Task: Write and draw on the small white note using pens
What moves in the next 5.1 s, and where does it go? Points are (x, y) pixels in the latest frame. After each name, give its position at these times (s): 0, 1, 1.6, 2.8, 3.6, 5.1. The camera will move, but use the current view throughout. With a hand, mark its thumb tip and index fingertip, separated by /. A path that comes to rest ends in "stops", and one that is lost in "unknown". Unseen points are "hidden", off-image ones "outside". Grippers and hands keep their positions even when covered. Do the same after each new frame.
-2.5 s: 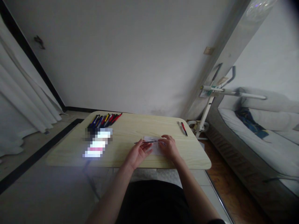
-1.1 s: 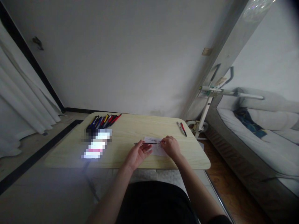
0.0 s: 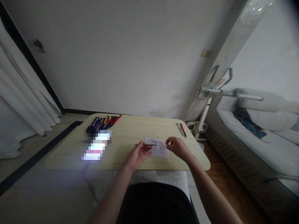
right hand: (168, 145)/(166, 145) (167, 152)/(165, 150) (163, 148)/(164, 148) (162, 149)/(162, 148) (160, 151)/(160, 146) unknown

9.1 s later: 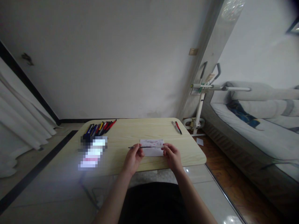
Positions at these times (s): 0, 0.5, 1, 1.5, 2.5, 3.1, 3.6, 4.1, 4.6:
right hand: (165, 147)/(164, 145) (163, 148)/(163, 146) (163, 149)/(162, 146) (163, 149)/(163, 146) (161, 150)/(160, 148) stops

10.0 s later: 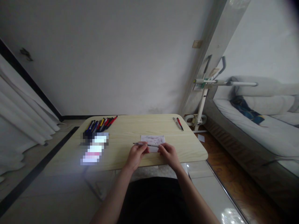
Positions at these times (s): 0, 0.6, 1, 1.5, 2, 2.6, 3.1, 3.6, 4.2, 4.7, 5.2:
left hand: (146, 146)/(148, 144) (146, 146)/(148, 144) (147, 146)/(148, 144) (147, 146)/(148, 144) (146, 146)/(148, 144) (146, 146)/(147, 144) (144, 143)/(147, 144) (144, 143)/(147, 144) (144, 143)/(147, 145) (134, 141)/(144, 141) (137, 142)/(143, 141)

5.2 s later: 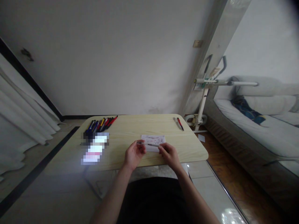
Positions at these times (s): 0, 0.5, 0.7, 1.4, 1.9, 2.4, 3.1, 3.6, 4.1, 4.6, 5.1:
clear pen with dark ink refill: (149, 144) (148, 145) (147, 145) (160, 133) (173, 125) stops
left hand: (137, 142)/(143, 141) (137, 142)/(143, 141) (136, 141)/(142, 142) (138, 141)/(142, 139) (138, 142)/(143, 143) (86, 147)/(93, 143) (88, 146)/(92, 146) (88, 146)/(92, 147) unknown
right hand: (160, 148)/(159, 149) (159, 148)/(159, 149) (158, 149)/(158, 151) (169, 139)/(168, 137) (175, 129)/(178, 130) (172, 131)/(175, 131) (175, 134)/(175, 135) stops

